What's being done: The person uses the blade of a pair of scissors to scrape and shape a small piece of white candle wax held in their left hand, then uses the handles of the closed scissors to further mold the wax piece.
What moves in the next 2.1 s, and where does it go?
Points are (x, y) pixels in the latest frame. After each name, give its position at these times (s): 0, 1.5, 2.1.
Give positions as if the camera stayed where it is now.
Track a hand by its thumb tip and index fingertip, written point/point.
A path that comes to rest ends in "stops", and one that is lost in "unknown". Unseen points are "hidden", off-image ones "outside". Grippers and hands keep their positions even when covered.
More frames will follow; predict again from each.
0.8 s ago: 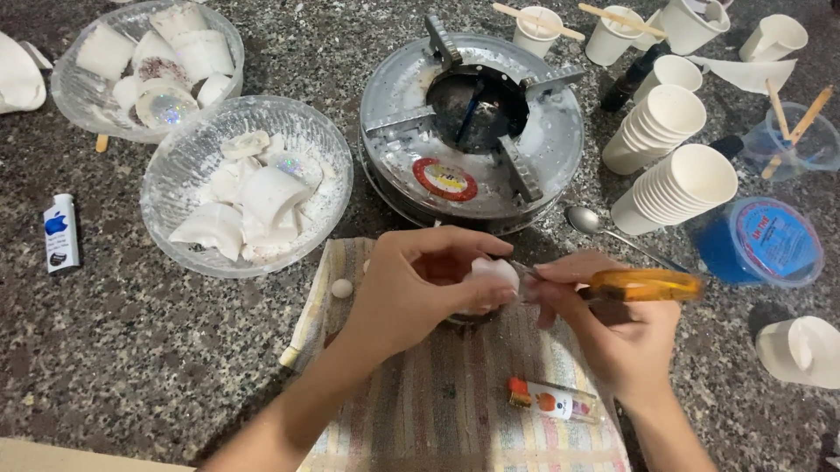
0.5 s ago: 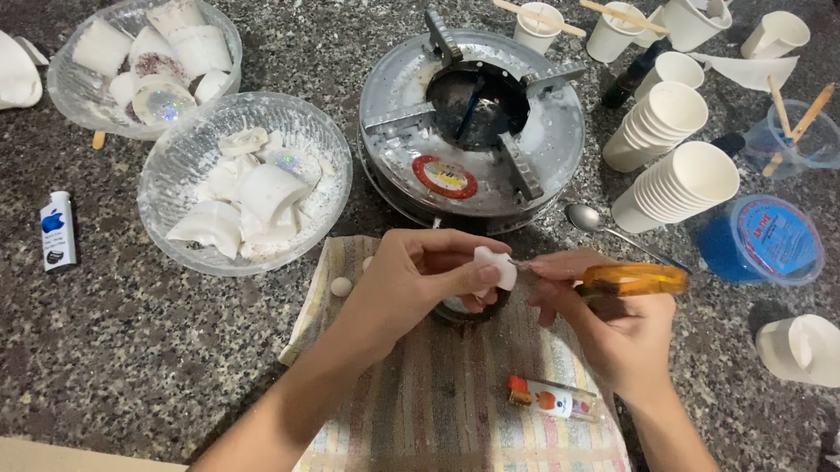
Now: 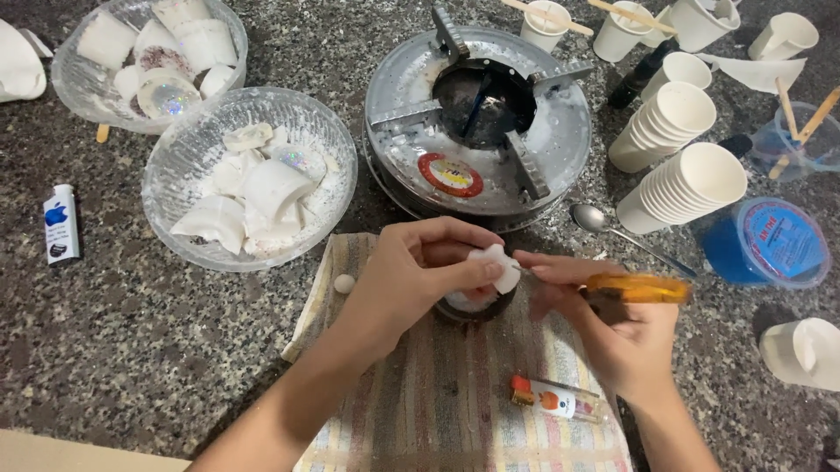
left hand: (502, 270)/(501, 247) (495, 263)/(506, 228) (497, 259)/(507, 228)

